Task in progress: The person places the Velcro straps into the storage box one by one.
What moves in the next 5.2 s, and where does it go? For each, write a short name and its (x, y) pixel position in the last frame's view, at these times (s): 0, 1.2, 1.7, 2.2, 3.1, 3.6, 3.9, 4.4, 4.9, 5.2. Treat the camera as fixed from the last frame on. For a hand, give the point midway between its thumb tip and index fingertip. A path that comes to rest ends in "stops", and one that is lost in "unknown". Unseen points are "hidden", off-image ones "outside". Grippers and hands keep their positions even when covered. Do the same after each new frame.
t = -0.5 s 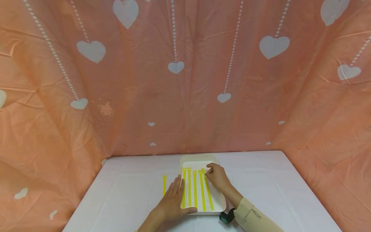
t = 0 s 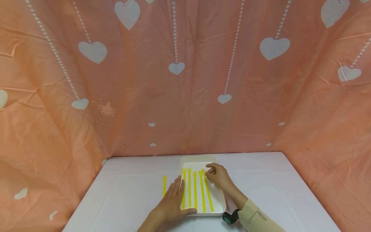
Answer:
yellow Velcro strap: (164, 193) (164, 193) (164, 193) (164, 193) (162, 195) (158, 192) (158, 191) (159, 191) (159, 188) (163, 184)
left hand: (187, 195) (167, 179) (161, 184) (161, 186) (162, 186) (162, 185) (161, 186) (161, 186) (162, 179) (165, 175)
right hand: (203, 171) (212, 177) (214, 187) (212, 192) (210, 194) stops

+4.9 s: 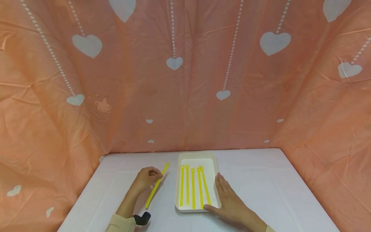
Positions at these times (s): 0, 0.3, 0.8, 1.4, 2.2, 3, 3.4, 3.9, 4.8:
yellow Velcro strap: (157, 186) (160, 182) (172, 176) (187, 172) (206, 176) (211, 178) stops
left hand: (159, 176) (163, 172) (172, 167) (186, 163) (203, 167) (208, 171) (208, 173) stops

